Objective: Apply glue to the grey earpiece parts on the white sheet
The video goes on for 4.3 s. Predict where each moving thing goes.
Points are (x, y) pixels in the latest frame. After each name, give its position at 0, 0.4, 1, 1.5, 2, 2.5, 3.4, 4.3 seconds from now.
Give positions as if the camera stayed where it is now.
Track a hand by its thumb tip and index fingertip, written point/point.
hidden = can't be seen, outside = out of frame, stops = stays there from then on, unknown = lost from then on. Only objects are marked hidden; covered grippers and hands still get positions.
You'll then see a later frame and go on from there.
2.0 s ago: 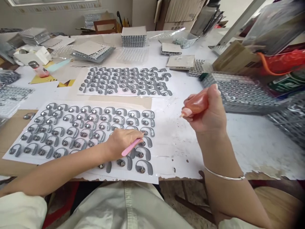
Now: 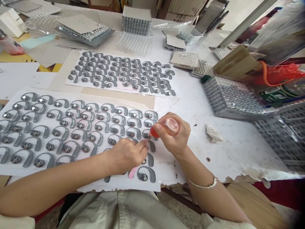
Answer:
pink tweezers: (134, 167) (134, 168) (134, 167) (135, 164) (138, 155) (137, 158) (137, 161) (139, 149)
red glue bottle with needle tip: (164, 128) (164, 128) (165, 129) (164, 131) (170, 141) (171, 142) (172, 144) (173, 148)
right hand: (152, 124)/(160, 125) (153, 123)/(160, 126) (153, 125)/(161, 126) (152, 127)/(160, 128) (156, 138)/(167, 131) unknown

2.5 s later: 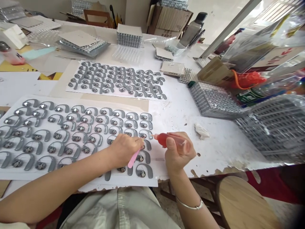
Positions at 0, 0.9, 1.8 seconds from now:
pink tweezers: (135, 156) (135, 159) (136, 147)

